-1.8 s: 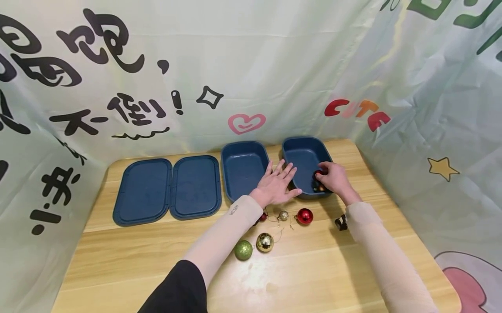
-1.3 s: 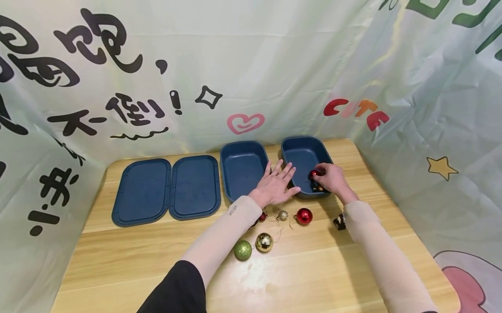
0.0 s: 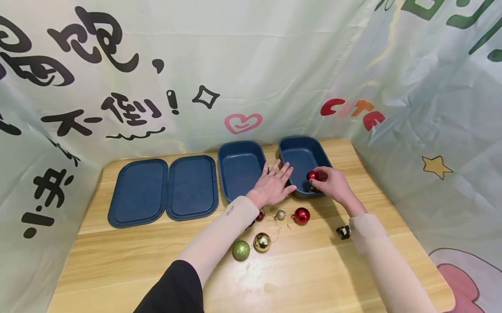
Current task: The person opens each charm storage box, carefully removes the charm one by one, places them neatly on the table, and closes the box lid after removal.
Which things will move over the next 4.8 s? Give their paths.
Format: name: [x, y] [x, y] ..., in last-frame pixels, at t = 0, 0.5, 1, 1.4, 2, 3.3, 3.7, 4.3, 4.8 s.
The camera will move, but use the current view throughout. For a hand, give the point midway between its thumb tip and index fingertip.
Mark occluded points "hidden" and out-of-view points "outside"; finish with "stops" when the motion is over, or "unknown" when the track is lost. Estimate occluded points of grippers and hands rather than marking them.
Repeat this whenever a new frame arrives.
small shiny red bauble: [312, 177] [312, 182] [312, 190] [306, 200] [299, 211] [284, 235] [285, 240] stops
right hand: [317, 177] [317, 182] [318, 192] [312, 202] [305, 213] [289, 238] [289, 243] [288, 244] [306, 217]

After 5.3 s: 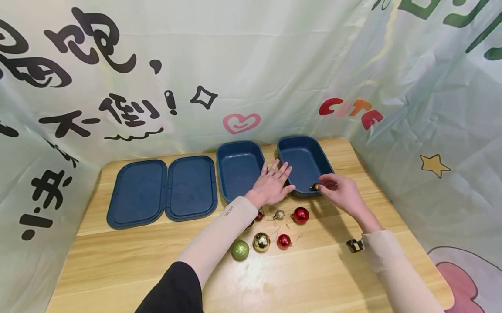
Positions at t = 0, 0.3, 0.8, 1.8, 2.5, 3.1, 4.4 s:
matte copper bauble: [316, 187] [316, 187] [317, 186] [304, 180] [301, 177] [303, 175] [311, 192]
right hand: [324, 185] [324, 180] [323, 180] [310, 182] [306, 179] [307, 176] [316, 195]

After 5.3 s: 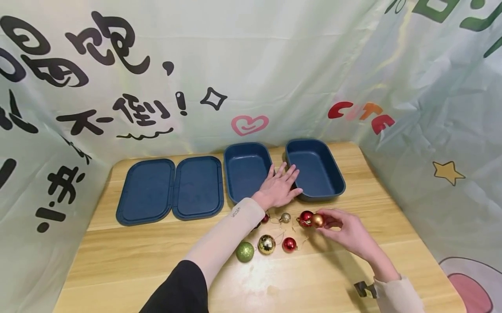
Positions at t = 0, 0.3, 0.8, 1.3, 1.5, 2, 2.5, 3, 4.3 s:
matte copper bauble: [318, 221] [314, 227] [315, 236] [315, 239] [314, 242] [314, 244] stops
right hand: [322, 223] [318, 230] [319, 238] [319, 243] [319, 245] [319, 246] [319, 246] [319, 246] [308, 187]

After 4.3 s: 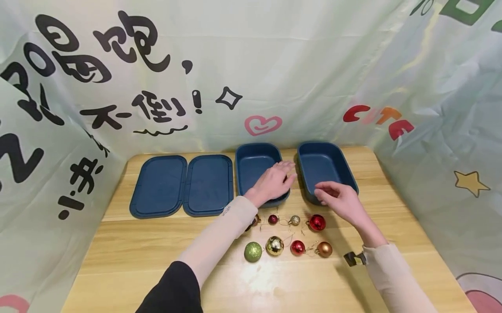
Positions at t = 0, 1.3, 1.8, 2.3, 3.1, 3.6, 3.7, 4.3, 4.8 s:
left hand: [301, 170] [217, 171] [184, 177] [160, 182] [131, 194] [134, 199] [133, 199] [130, 196] [129, 188]
right hand: [320, 190] [289, 167] stops

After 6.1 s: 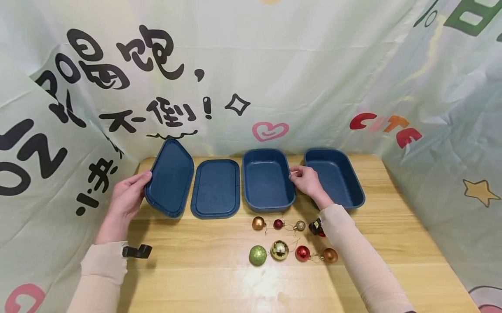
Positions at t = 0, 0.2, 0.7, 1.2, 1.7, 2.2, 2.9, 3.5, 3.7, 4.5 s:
blue plastic box lid: [169, 178] [171, 174] [188, 173] [211, 174] [221, 175] [224, 175] [235, 167] [244, 171] [245, 171] [255, 172]
left hand: [153, 173] [158, 166] [177, 166] [202, 170] [215, 172] [222, 174] [235, 171] [230, 178] [233, 180] [236, 177]
right hand: [294, 173] [294, 173] [294, 168] [262, 159] [231, 155] [222, 156] [240, 157] [257, 157] [259, 157] [278, 158]

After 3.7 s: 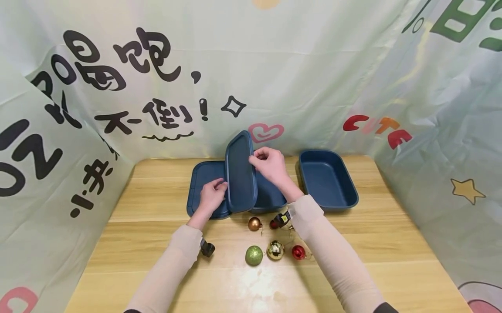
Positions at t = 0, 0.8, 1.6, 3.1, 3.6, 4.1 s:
blue plastic box lid: [241, 172] [251, 173] [260, 173] [264, 179] stops
left hand: [229, 180] [232, 178] [241, 174] [246, 178] stops
right hand: [255, 158] [274, 159] [284, 163] [285, 171] stops

